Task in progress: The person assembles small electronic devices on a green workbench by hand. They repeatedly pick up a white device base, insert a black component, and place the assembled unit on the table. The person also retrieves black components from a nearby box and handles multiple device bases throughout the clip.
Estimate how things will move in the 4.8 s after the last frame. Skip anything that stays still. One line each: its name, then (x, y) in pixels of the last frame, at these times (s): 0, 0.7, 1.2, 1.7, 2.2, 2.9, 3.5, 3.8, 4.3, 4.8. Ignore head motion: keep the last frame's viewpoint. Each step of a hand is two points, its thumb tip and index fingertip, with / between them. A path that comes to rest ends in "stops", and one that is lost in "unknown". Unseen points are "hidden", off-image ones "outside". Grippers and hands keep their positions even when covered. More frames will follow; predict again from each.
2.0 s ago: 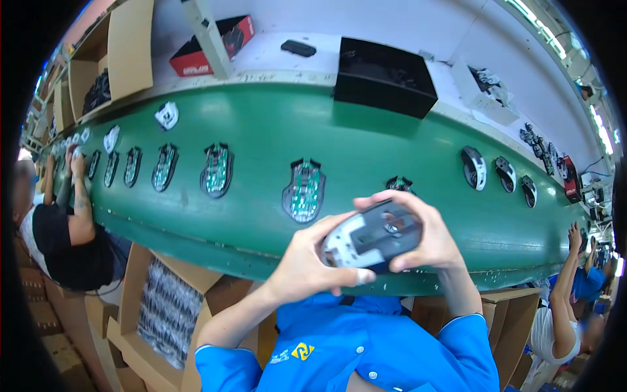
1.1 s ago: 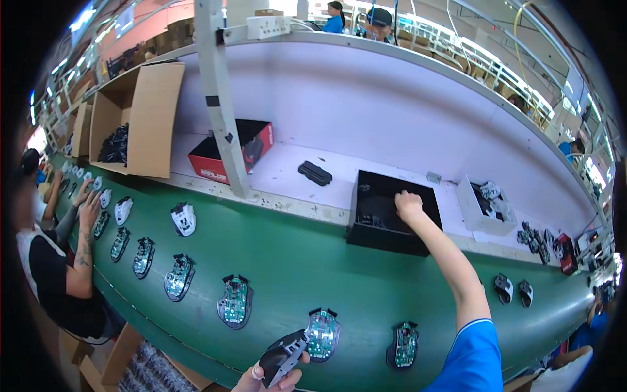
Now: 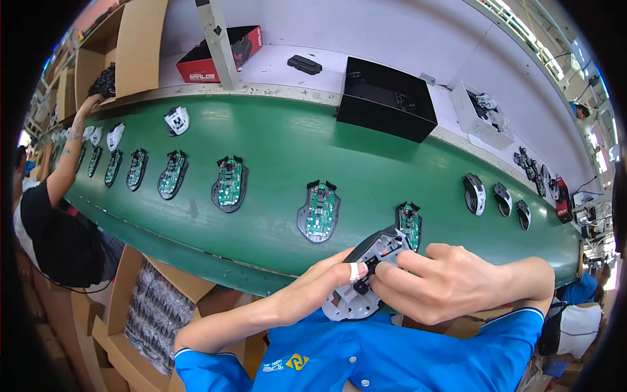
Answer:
white and black mouse shell: (364, 274) (373, 267) (358, 242) (367, 243) (379, 249) (379, 252) (410, 204) (424, 173) (435, 184) (435, 184)
small black button insert: (366, 273) (371, 260) (357, 231) (366, 232) hidden hidden hidden hidden hidden hidden
left hand: (362, 265)/(377, 255) (366, 264)/(370, 243) (349, 233)/(352, 216) (352, 237)/(356, 211) (353, 265)/(352, 218) (352, 268)/(353, 228) (337, 294)/(304, 200) (202, 260)/(182, 220) (203, 227)/(198, 200) (313, 209)/(309, 177)
right hand: (404, 287)/(403, 275) (391, 267)/(391, 223) (368, 274)/(393, 196) (365, 251)/(391, 201) (370, 258)/(400, 210) (365, 263)/(392, 222) (418, 209)/(411, 182) (432, 185)/(426, 165) (554, 333)/(552, 340) (437, 341)/(457, 321)

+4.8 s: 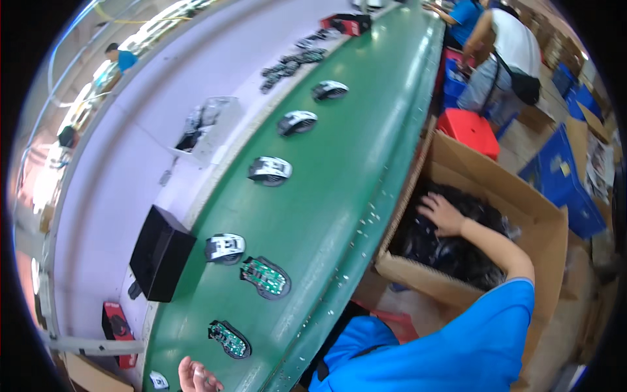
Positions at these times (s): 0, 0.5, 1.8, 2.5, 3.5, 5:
white and black mouse shell: (159, 380) (159, 380) (159, 380) (162, 375) (151, 382) outside
curved black side panel: hidden hidden hidden hidden (174, 383) outside
bunch of black side panels: hidden hidden (205, 337) (212, 381) (214, 372) (214, 372)
left hand: (199, 370)/(186, 357) (208, 361)/(200, 348) outside (170, 378)/(164, 385) (153, 387)/(153, 373) outside/(190, 385)
right hand: (437, 234)/(420, 208) (434, 231)/(424, 217) (208, 360)/(196, 349) outside/(202, 383) (165, 382)/(161, 371) (212, 391)/(201, 383)

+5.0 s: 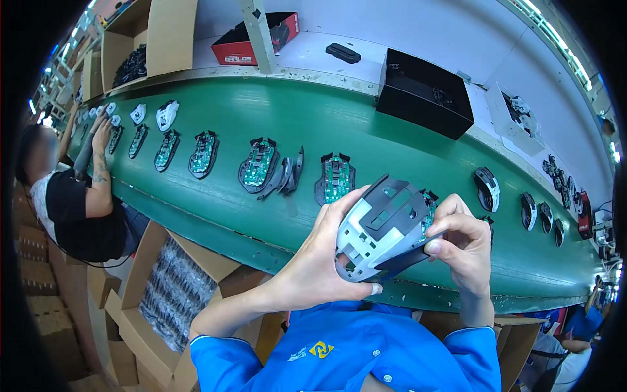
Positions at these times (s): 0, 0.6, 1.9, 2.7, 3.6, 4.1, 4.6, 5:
white and black mouse shell: (380, 228) (388, 244) (398, 248) (377, 239) (297, 194) (314, 182) (377, 204) (406, 231)
small black button insert: hidden hidden hidden hidden hidden (418, 78) (400, 214) (408, 225)
curved black side panel: (402, 263) (411, 266) (418, 270) (380, 268) hidden hidden hidden hidden
left hand: (377, 287)/(364, 190) (374, 293)/(373, 208) (381, 302)/(383, 220) (365, 269)/(363, 222) (258, 191)/(313, 194) (277, 172)/(331, 175) (385, 238)/(385, 201) (406, 265)/(397, 198)
right hand: (422, 252)/(424, 232) (422, 262)/(433, 233) (445, 257)/(399, 194) (411, 276)/(394, 202) (426, 91)/(432, 89) (422, 71)/(418, 79) (407, 222)/(413, 209) (411, 226)/(425, 225)

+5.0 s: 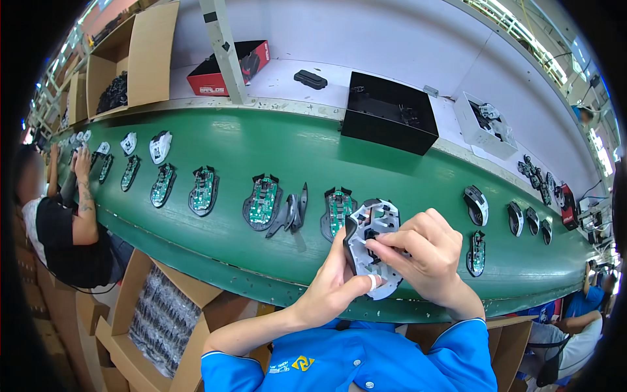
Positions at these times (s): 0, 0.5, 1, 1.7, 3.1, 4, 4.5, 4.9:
white and black mouse shell: (373, 248) (368, 252) (372, 248) (395, 250) (404, 253) (449, 196) stops
white and black mouse shell: (161, 146) (161, 146) (161, 146) (161, 146) (161, 146) (170, 144) (152, 125) (203, 225)
curved black side panel: (278, 219) (278, 219) (278, 219) (278, 219) (278, 219) (278, 219) (278, 219) (281, 235)
left hand: (375, 278)/(364, 219) (364, 248)/(371, 223) (365, 246)/(370, 220) (368, 277)/(374, 226) (386, 277)/(371, 217) (179, 151)/(152, 150) (153, 130)/(153, 129) (189, 247)/(213, 219)
right hand: (377, 243)/(388, 240) (397, 265)/(385, 246) (381, 266)/(403, 207) (386, 260)/(413, 212) (397, 261)/(414, 222) (318, 241)/(304, 225) (317, 244)/(305, 223) (322, 238)/(316, 232)

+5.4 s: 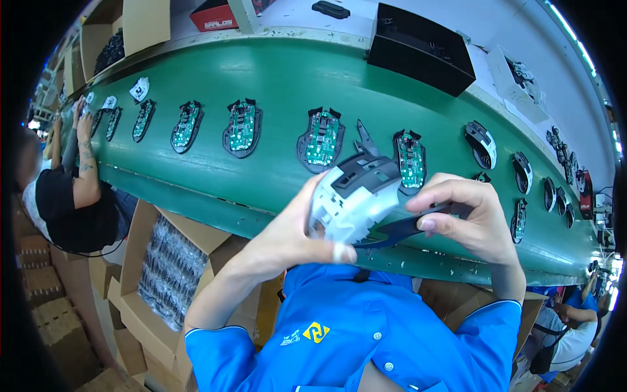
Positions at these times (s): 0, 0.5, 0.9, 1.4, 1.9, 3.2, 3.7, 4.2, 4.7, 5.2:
white and black mouse shell: (355, 199) (373, 210) (370, 208) (394, 214) (406, 226) (379, 238) (374, 240) (257, 150) (244, 117) (245, 112)
curved black side panel: (397, 230) (398, 243) (390, 246) (404, 246) (402, 254) (406, 254) hidden hidden hidden hidden
left hand: (358, 258)/(341, 172) (373, 278)/(349, 163) (368, 272)/(343, 168) (367, 275)/(348, 184) (371, 281)/(357, 193) (363, 278)/(360, 190) (371, 273)/(369, 199) (204, 178)/(281, 153) (193, 144)/(257, 130) (201, 131)/(260, 118)
right hand: (421, 226)/(409, 207) (411, 238)/(406, 216) (401, 246)/(398, 225) (414, 242)/(428, 201) (416, 255)/(414, 170) (432, 253)/(386, 162) (393, 284)/(383, 189) (461, 48)/(460, 38) (420, 62)/(429, 53) (432, 26)/(426, 33)

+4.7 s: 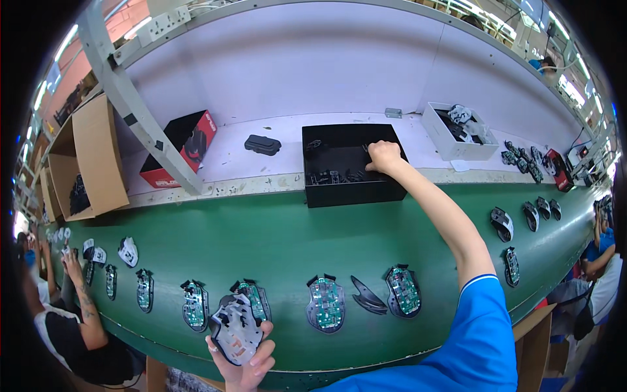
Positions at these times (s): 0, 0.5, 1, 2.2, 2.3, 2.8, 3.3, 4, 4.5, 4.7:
white and black mouse shell: (236, 328) (235, 323) (304, 329) (355, 370) (362, 375) (365, 378) (360, 375) (354, 364) (330, 357) (330, 355)
small black button insert: hidden (362, 152) (361, 285) (360, 383) (366, 382) (367, 382) hidden hidden hidden hidden
left hand: (200, 334)/(247, 316) (203, 325)/(246, 305) (267, 328)/(317, 314) (338, 373)/(368, 360) (352, 375)/(375, 366) (360, 377)/(370, 351) (360, 374)/(365, 356) (343, 358)/(347, 342) (316, 354)/(314, 333) (317, 354)/(316, 332)
right hand: (369, 169)/(375, 155) (368, 144)/(365, 153) (366, 287)/(366, 286) (395, 372)/(378, 377) (400, 371)/(384, 376) (396, 382)/(387, 379) (393, 376)/(370, 369) (363, 366)/(363, 325) (336, 356)/(348, 321) (335, 354)/(346, 317)

